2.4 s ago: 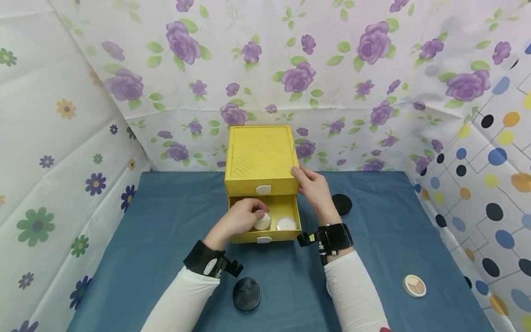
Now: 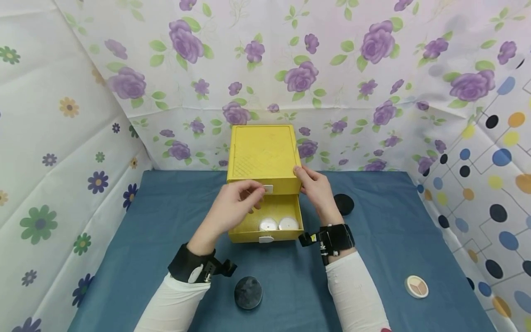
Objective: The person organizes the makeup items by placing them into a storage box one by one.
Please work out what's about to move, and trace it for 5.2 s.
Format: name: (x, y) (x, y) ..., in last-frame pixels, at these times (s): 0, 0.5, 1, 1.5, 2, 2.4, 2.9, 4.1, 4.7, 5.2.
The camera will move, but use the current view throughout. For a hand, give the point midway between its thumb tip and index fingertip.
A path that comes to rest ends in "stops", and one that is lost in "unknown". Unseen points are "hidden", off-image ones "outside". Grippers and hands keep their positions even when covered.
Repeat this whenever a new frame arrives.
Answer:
round three-shade concealer pot: (417, 287) (417, 287) (417, 287) (417, 287) (417, 287) (417, 287) (417, 287) (414, 284) (412, 282) (410, 275)
left hand: (262, 189) (227, 156) (233, 164) stops
right hand: (294, 165) (294, 165) (294, 165) (294, 165) (293, 166) (317, 185) (372, 227) (398, 278) (399, 275) (398, 268)

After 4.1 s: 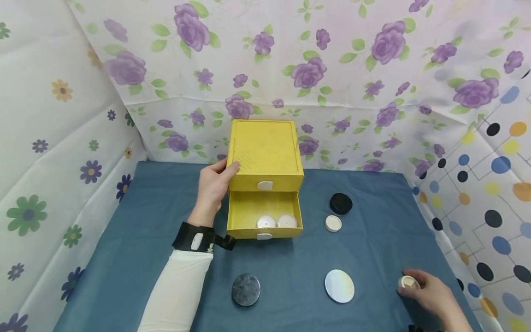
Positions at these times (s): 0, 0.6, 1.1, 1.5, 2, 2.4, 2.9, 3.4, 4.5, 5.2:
round three-shade concealer pot: (409, 284) (408, 282) (406, 275) (385, 256) (353, 237) (337, 230) (314, 216) (273, 212) (243, 219) (243, 224)
right hand: (393, 278) (394, 274) (394, 267) (373, 248) (342, 229) (327, 224) (304, 212) (266, 210) (234, 216) (236, 211)

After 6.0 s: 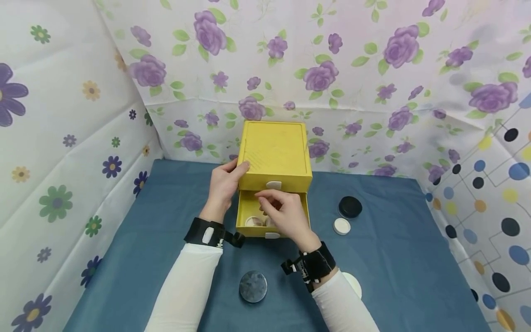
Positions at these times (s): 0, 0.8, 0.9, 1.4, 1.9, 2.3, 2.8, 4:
right hand: (256, 198) (290, 199) (298, 201) (328, 209) (339, 220) (337, 220) (331, 221) (332, 222)

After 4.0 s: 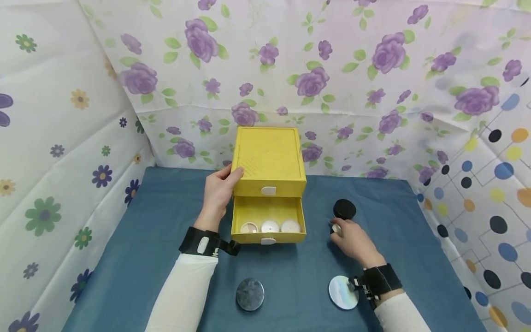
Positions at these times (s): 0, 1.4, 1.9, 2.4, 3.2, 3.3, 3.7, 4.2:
small cream makeup pot: (337, 229) (330, 219) (327, 211) (310, 207) (281, 207) (279, 208) (274, 212) (272, 210)
right hand: (327, 225) (319, 217) (315, 205) (298, 204) (272, 206) (271, 208) (266, 209) (263, 202)

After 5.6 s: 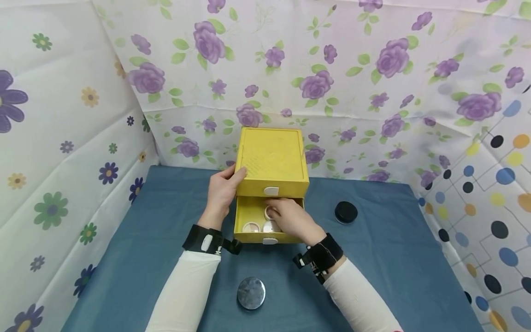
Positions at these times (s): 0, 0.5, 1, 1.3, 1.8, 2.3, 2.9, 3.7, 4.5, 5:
yellow drawer with white handle: (270, 226) (270, 226) (270, 226) (270, 226) (270, 226) (270, 225) (270, 212) (270, 203) stops
right hand: (262, 207) (269, 208) (287, 228) (275, 246) (266, 245) (265, 239) (265, 222) (265, 206) (262, 218) (263, 217)

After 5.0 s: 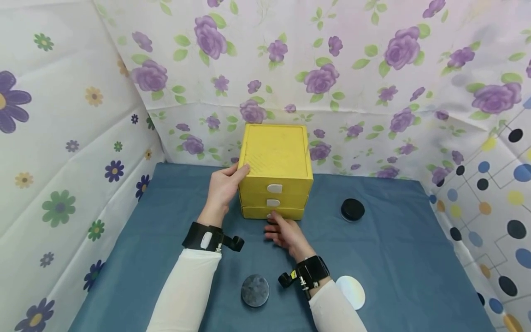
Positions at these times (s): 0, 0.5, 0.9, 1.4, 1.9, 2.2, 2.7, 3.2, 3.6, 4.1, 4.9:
yellow drawer with white handle: (273, 213) (272, 217) (273, 224) (271, 231) (271, 237) stops
right hand: (267, 214) (267, 220) (266, 232) (265, 246) (265, 255) (266, 258) (267, 261) (271, 262) (279, 259) (311, 254) (335, 281)

